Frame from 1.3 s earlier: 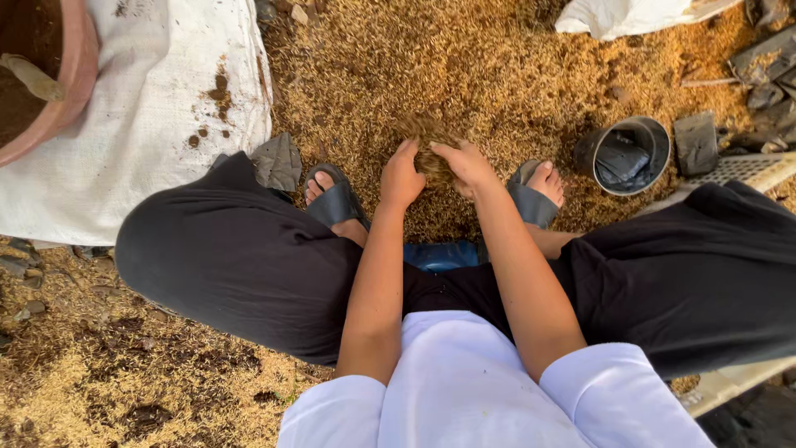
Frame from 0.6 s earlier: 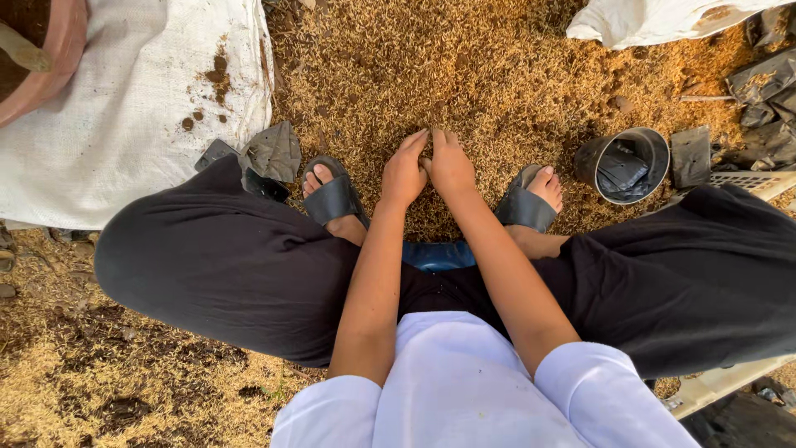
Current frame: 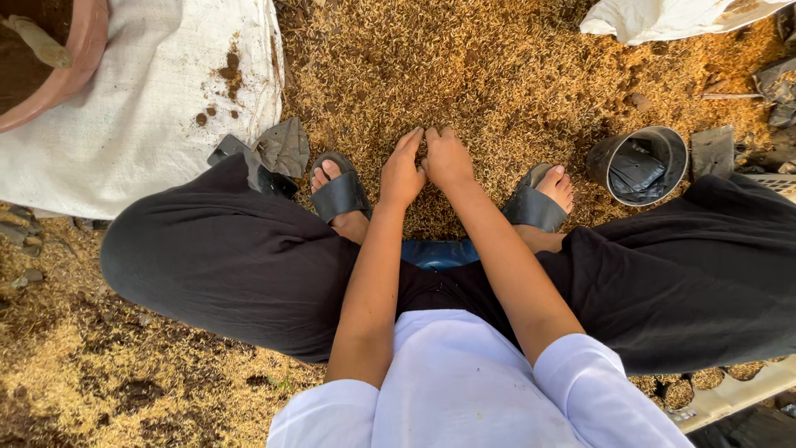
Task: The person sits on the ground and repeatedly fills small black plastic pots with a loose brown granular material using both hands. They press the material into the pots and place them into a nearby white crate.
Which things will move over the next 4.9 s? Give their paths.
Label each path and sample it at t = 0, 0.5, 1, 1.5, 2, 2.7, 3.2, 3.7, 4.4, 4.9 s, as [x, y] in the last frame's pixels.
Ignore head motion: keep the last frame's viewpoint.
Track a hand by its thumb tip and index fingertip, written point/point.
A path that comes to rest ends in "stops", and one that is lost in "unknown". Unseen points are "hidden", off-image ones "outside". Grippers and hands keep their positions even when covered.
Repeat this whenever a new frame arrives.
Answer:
small black plastic pot: [423, 152] [421, 148] [428, 143] [434, 141] [430, 156] [436, 157] [432, 160] [423, 159] [424, 159] [410, 150]
left hand: [423, 166]/[423, 122] [423, 151]/[417, 126] [427, 146]/[413, 119] [446, 139]/[433, 110] [428, 154]/[424, 132] [436, 146]/[426, 119] [419, 144]/[429, 127] [420, 147]/[421, 129] [426, 132]/[425, 130] [399, 119]/[407, 118]
right hand: [425, 162]/[430, 129] [412, 131]/[413, 116] [440, 144]/[439, 122] [451, 157]/[445, 155] [602, 89]/[600, 72] [447, 138]/[459, 127] [435, 140]/[426, 137] [435, 160]/[438, 128] [422, 160]/[427, 142] [610, 82]/[609, 74]

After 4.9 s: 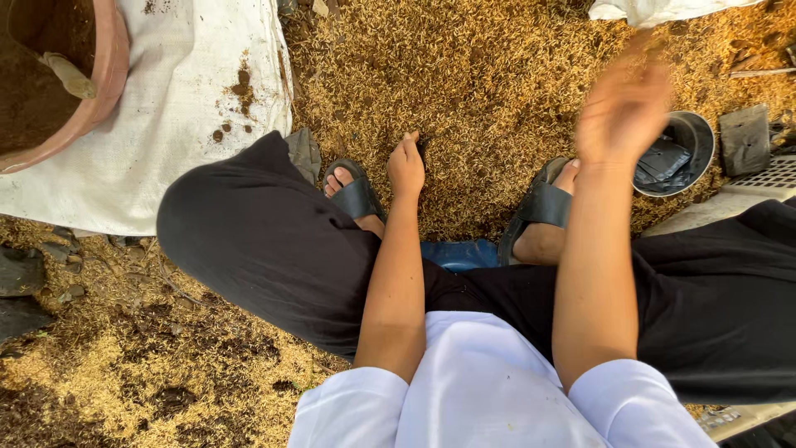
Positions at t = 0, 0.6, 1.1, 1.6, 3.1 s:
small black plastic pot: [422, 152] hidden hidden [430, 155] [431, 168]
left hand: [409, 122]/[418, 120] [435, 130]/[431, 122] [446, 138]/[445, 135] [419, 109]/[418, 121] [431, 171]/[423, 186]
right hand: [625, 68]/[624, 61] [419, 196]/[435, 140] [437, 206]/[440, 147] [436, 178]/[425, 136] [429, 175]/[430, 163]

